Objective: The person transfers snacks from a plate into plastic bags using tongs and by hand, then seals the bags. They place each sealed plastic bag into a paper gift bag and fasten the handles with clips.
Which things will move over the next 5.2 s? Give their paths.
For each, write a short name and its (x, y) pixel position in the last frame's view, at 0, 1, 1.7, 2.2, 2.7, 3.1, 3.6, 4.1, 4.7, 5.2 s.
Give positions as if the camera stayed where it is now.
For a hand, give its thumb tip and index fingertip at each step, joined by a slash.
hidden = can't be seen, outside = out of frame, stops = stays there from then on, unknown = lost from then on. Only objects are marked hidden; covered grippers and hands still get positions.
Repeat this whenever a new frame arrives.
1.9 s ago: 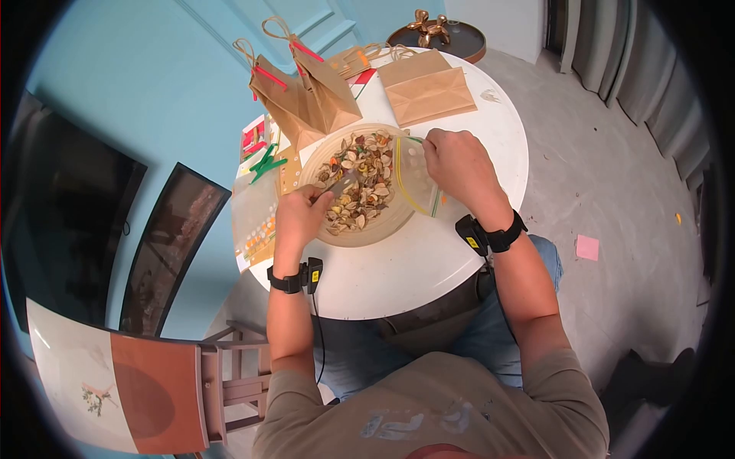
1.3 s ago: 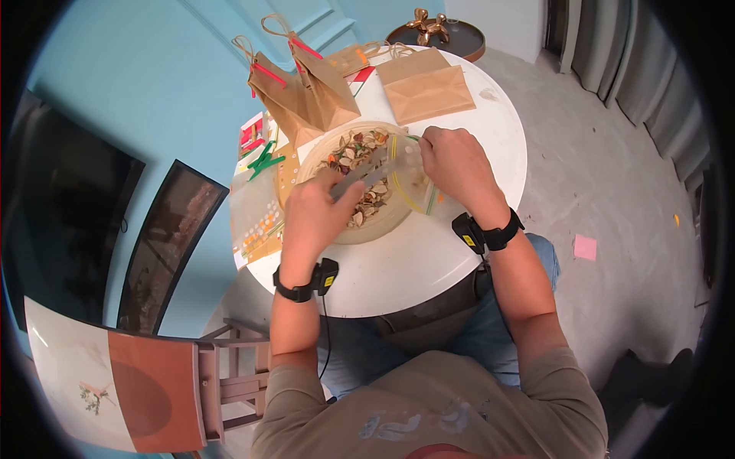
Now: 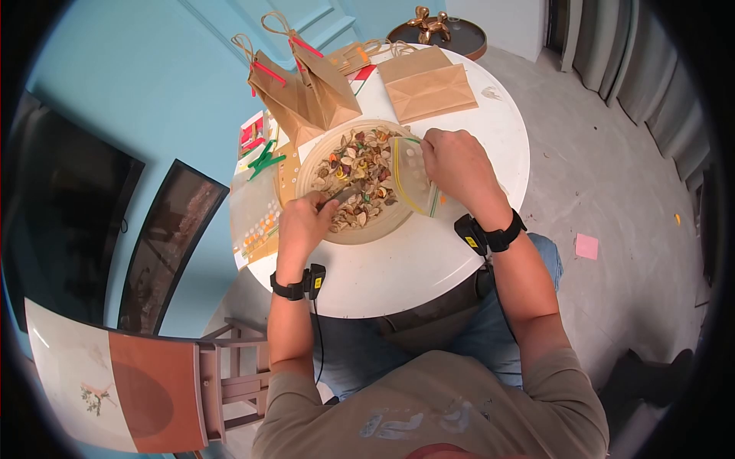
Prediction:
metal tongs: (342, 194) (335, 223) (329, 205) (343, 193) (341, 192) (370, 184) (366, 198) (345, 187) (343, 186) (330, 177)
left hand: (335, 202)/(325, 208) (337, 242)/(319, 233) (322, 214)/(309, 221) (341, 204)/(325, 209) (333, 198)/(324, 205) (361, 198)/(347, 195) (373, 211)/(351, 207) (345, 201)/(328, 205) (337, 200)/(320, 208) (326, 187)/(309, 192)

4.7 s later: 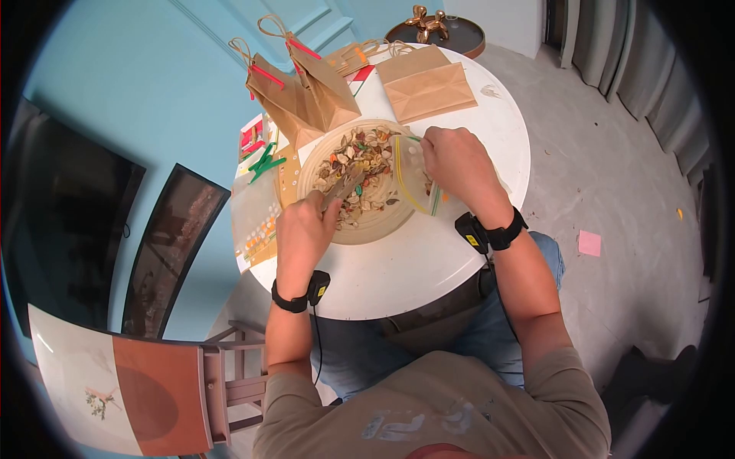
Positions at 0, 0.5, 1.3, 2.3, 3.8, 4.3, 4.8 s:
metal tongs: (342, 188) (329, 179) (335, 181) (340, 177) (337, 177) (351, 176) (312, 191)
left hand: (337, 203)/(320, 210) (326, 190)/(309, 195) (328, 190)/(315, 198) (329, 191)/(319, 194) (328, 185)/(322, 194) (338, 188)/(330, 192) (303, 200)/(294, 211)

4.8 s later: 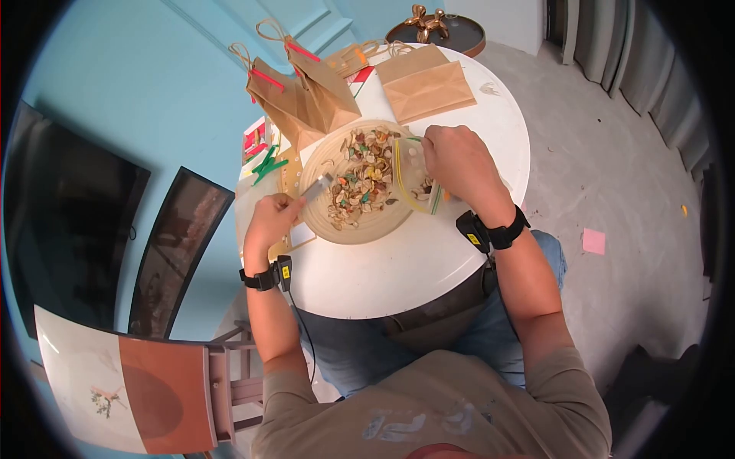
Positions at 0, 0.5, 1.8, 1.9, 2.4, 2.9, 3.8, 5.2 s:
metal tongs: (312, 192) (322, 198) (330, 186) (334, 185) (327, 185) (360, 187) (344, 186) (339, 165)
left hand: (304, 201)/(295, 212) (316, 209)/(305, 216) (333, 196)/(318, 199) (333, 196)/(320, 200) (321, 194)/(313, 200) (359, 201)/(345, 200) (353, 192)/(337, 196) (329, 174)/(317, 183)

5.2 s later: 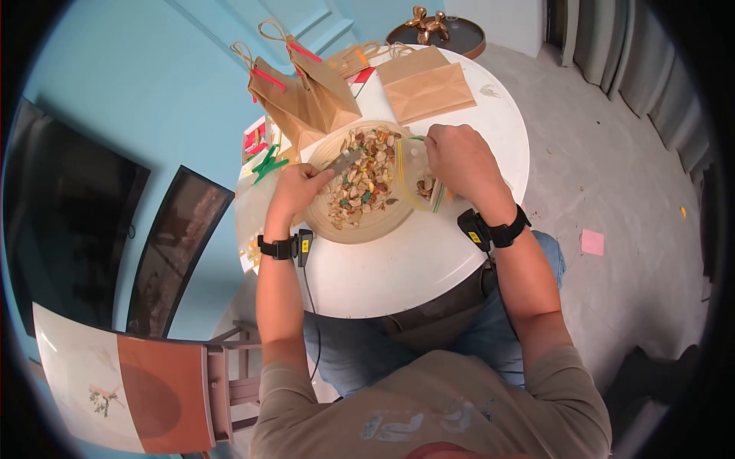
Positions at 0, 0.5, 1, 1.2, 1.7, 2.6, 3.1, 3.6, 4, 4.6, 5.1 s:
metal tongs: (340, 164) (342, 173) (342, 178) (333, 177) (383, 189) (342, 158) (357, 152) (353, 157) (362, 178) (379, 147) (315, 182)
clear zip bag with yellow-green seal: (421, 174) (419, 175) (419, 175) (419, 176) (420, 176) (428, 169) (426, 168) (427, 169) (426, 171) (437, 161) (435, 167)
left hand: (330, 173)/(317, 182) (345, 183)/(328, 186) (339, 185)/(326, 192) (328, 187)/(317, 193) (382, 211)/(365, 197) (344, 169)/(324, 173) (365, 159)/(345, 162) (353, 165)/(337, 171) (355, 190)/(339, 188) (382, 157)/(359, 164) (306, 192)/(291, 205)
right hand: (432, 142)/(436, 150) (430, 148)/(433, 156) (430, 147)/(433, 154) (430, 148)/(433, 155) (429, 148)/(433, 154) (440, 133)/(446, 145) (437, 135)/(444, 147) (438, 136)/(446, 147) (437, 137)/(445, 148) (453, 126)/(459, 135) (446, 131)/(452, 141)

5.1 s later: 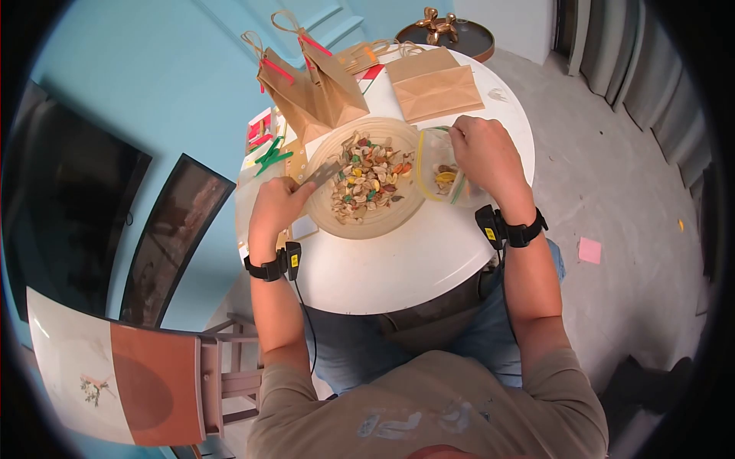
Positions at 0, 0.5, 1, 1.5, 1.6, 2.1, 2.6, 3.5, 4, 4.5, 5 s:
metal tongs: (320, 176) (342, 182) (340, 181) (377, 175) (384, 178) (321, 199) (350, 204) (346, 190) (417, 171) (325, 175) (316, 169)
clear zip bag with yellow-green seal: (443, 166) (434, 169) (433, 169) (431, 174) (431, 175) (435, 174) (431, 174) (432, 175) (431, 171) (486, 132) (450, 155)
left hand: (311, 184)/(295, 197) (331, 187)/(320, 204) (331, 189)/(324, 199) (359, 188)/(349, 192) (370, 191)/(357, 194) (310, 207)/(298, 221) (344, 212)/(330, 218) (333, 202)/(325, 210) (413, 184)/(393, 180) (318, 190)/(307, 196) (311, 180)/(299, 192)
right hand: (457, 131)/(461, 141) (444, 134)/(450, 143) (443, 137)/(449, 148) (440, 141)/(444, 151) (440, 142)/(445, 153) (449, 140)/(453, 152) (444, 141)/(448, 152) (442, 143)/(446, 153) (442, 138)/(447, 148) (515, 103)/(515, 112) (471, 109)/(476, 118)

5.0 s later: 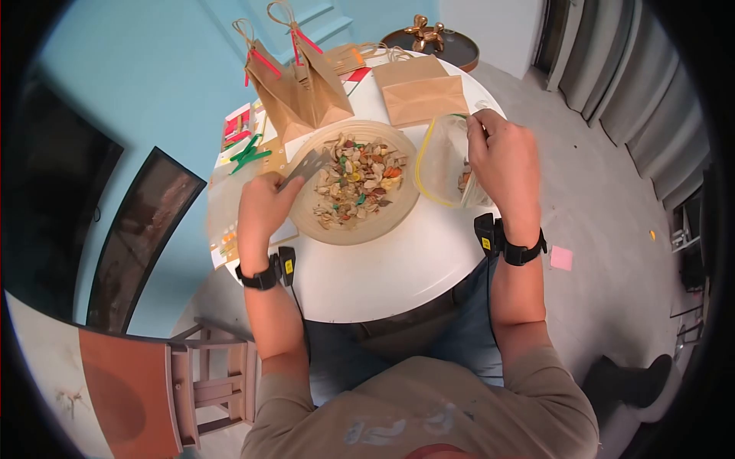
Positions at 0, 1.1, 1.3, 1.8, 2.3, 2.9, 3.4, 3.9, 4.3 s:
metal tongs: (302, 170) (344, 177) (337, 177) (373, 174) (328, 149) (356, 175) (344, 173) (376, 168) (364, 136)
clear zip bag with yellow-green seal: (450, 163) (442, 165) (441, 166) (413, 176) (437, 164) (436, 164) (432, 166) (425, 171) (445, 159)
left hand: (297, 181)/(282, 193) (331, 184)/(322, 191) (327, 184)/(319, 193) (356, 181)/(343, 181) (318, 155)/(303, 171) (345, 177)/(331, 186) (332, 179)/(326, 186) (357, 173)/(347, 174) (352, 143)/(339, 153)
right hand: (476, 120)/(478, 129) (462, 125)/(467, 138) (459, 127)/(465, 140) (426, 144)/(431, 155) (460, 129)/(463, 141) (458, 128)/(460, 140) (453, 130)/(456, 141) (440, 137)/(444, 146) (469, 123)/(470, 133)

